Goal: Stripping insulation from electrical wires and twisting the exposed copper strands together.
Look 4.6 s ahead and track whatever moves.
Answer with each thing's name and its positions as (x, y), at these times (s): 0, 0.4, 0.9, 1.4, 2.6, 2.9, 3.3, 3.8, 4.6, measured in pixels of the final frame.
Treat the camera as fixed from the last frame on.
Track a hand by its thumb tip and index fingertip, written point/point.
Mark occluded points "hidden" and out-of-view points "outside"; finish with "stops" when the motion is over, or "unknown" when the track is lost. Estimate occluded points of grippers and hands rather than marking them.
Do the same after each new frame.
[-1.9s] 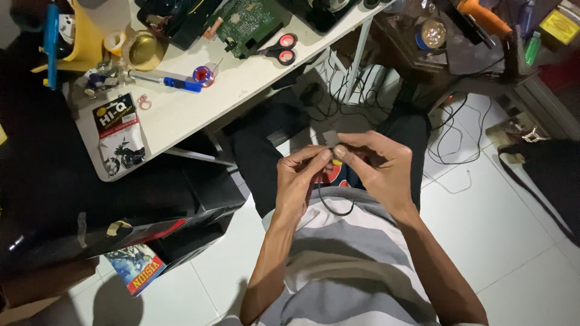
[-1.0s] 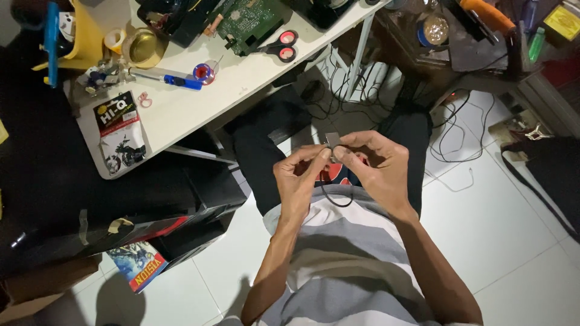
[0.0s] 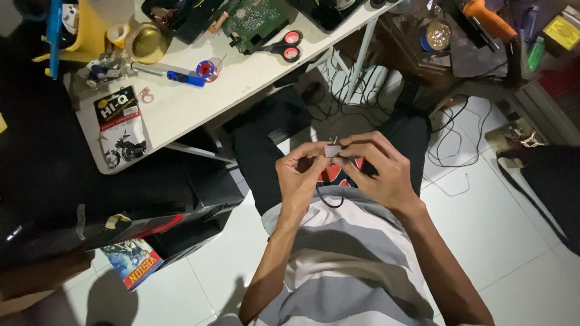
small gray cutter blade: (333, 150) (336, 147) (335, 142) (334, 144) (335, 142) (337, 140) (341, 140) (343, 140) (355, 133)
left hand: (329, 153)/(329, 145) (330, 155)/(331, 148) (332, 155)/(331, 151) (335, 155)/(334, 152) (336, 155)/(335, 155) (335, 159)/(335, 153) (338, 157)/(337, 153) (340, 157)/(338, 151) (343, 157)/(343, 153)
right hand: (342, 155)/(343, 154) (347, 149)/(345, 146) (351, 145)/(346, 138) (351, 147)/(346, 138) (347, 156)/(348, 144) (348, 154)/(349, 141) (348, 152)/(351, 141) (348, 151)/(352, 144) (358, 146)/(366, 132)

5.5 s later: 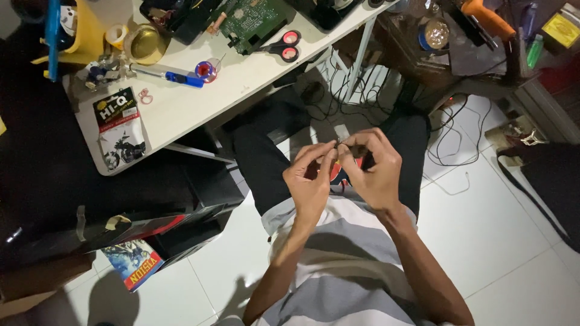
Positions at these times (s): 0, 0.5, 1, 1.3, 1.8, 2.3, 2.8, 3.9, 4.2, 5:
short black cable: (337, 188) (335, 155) (332, 152) (316, 177) (280, 190) (285, 146) (303, 159) (307, 153) (312, 154) (324, 164)
small gray cutter blade: (342, 132) (333, 141) (336, 130) (324, 108) (246, 65) stops
left hand: (334, 153)/(334, 144) (331, 152)/(336, 152) (328, 148)/(333, 145) (313, 151)/(314, 150) (276, 143)/(271, 137) (291, 148)/(290, 142) (309, 164)/(308, 155) (303, 159)/(309, 152) (307, 161)/(314, 153) (324, 172)/(323, 160)
right hand: (344, 148)/(345, 145) (343, 154)/(339, 148) (345, 144)/(343, 144) (332, 114)/(331, 118) (260, 66)/(256, 67) (292, 139)/(275, 132) (312, 149)/(306, 145) (317, 149)/(314, 146) (322, 148)/(316, 152) (319, 156)/(316, 160)

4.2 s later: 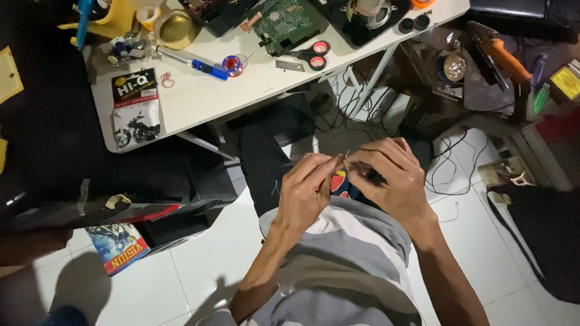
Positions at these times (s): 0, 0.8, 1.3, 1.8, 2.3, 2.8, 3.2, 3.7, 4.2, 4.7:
short black cable: (341, 160) (349, 172) (349, 172) (344, 163) (345, 165) (340, 172) (343, 165) (344, 167) (338, 165) (331, 160)
left hand: (332, 166)/(342, 159) (344, 180)/(344, 168) (349, 180)/(346, 171) (345, 167)/(341, 162) (336, 164)/(342, 161) (341, 164)/(348, 167) (337, 171)/(342, 172) (339, 170)/(343, 171) (333, 165)/(336, 166) (330, 165)/(332, 165)
right hand: (354, 156)/(348, 158) (351, 162)/(347, 167) (351, 170)/(354, 171) (351, 166)/(349, 165) (351, 169)/(350, 166) (348, 160)/(350, 159) (352, 163)/(348, 162) (353, 166)/(349, 170) (348, 162)/(343, 166) (333, 169)/(336, 161)

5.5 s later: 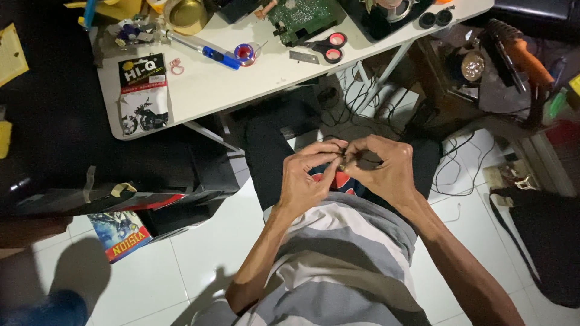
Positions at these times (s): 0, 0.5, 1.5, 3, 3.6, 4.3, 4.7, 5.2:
short black cable: (343, 155) (337, 142) (311, 129) (361, 157) (365, 160) (363, 165) (361, 166) (363, 171)
black and red scissors: (324, 46) (324, 46) (331, 52) (374, 174) (386, 186) stops
left hand: (340, 159)/(345, 158) (338, 150)/(336, 141) (313, 132)/(315, 129) (362, 158)/(363, 154) (367, 161)/(370, 160) (363, 169)/(364, 166) (363, 172)/(365, 168) (365, 174)/(368, 170)
right hand: (346, 154)/(344, 153) (350, 144)/(345, 140) (340, 58)/(342, 45) (375, 200)/(370, 170) (377, 204)/(372, 199) (384, 207)/(379, 190) (380, 207)/(381, 197) (388, 212)/(382, 192)

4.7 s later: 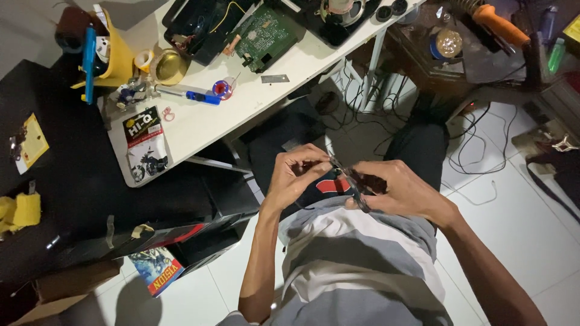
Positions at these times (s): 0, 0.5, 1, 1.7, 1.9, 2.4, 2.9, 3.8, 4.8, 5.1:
short black cable: (326, 162) (325, 167) (324, 171) (325, 169) (313, 167) (274, 164) (273, 157) (295, 159) (308, 174) (310, 179)
black and red scissors: (349, 179) (350, 179) (348, 182) (352, 162) (336, 130) (264, 85) (248, 81) stops
left hand: (329, 167)/(331, 164) (328, 169)/(330, 165) (324, 173)/(326, 171) (321, 174)/(322, 167) (309, 174)/(310, 165) (275, 169)/(274, 162) (276, 165)/(271, 156) (299, 155)/(296, 149) (302, 152)/(304, 154) (306, 151)/(310, 154)
right hand: (352, 198)/(353, 188) (361, 202)/(353, 183) (360, 202)/(351, 188) (347, 175)/(345, 146) (347, 148)/(344, 127) (281, 94)/(273, 74) (265, 79)/(255, 70) (312, 151)/(309, 145) (312, 147)/(307, 137) (314, 149)/(312, 146)

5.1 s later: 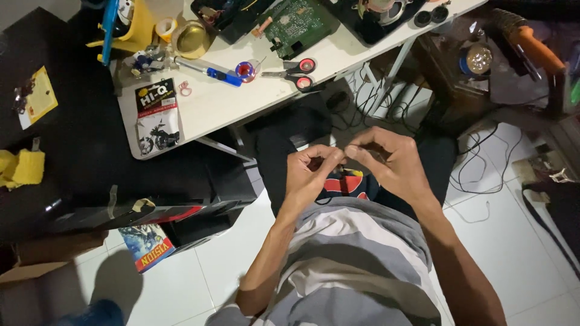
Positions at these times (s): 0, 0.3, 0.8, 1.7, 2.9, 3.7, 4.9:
short black cable: (343, 183) (344, 184) (341, 181) (321, 176) (342, 183) (345, 183) (344, 187)
left hand: (342, 154)/(344, 157) (349, 158)/(350, 160) (337, 147)/(339, 151) (303, 142)/(307, 140) (337, 153)/(336, 146) (338, 153)/(342, 145) (351, 166)/(351, 164)
right hand: (353, 154)/(350, 150) (357, 151)/(355, 155) (357, 143)/(351, 137) (341, 174)/(342, 167) (358, 173)/(359, 164) (353, 174)/(356, 166) (359, 174)/(362, 161)

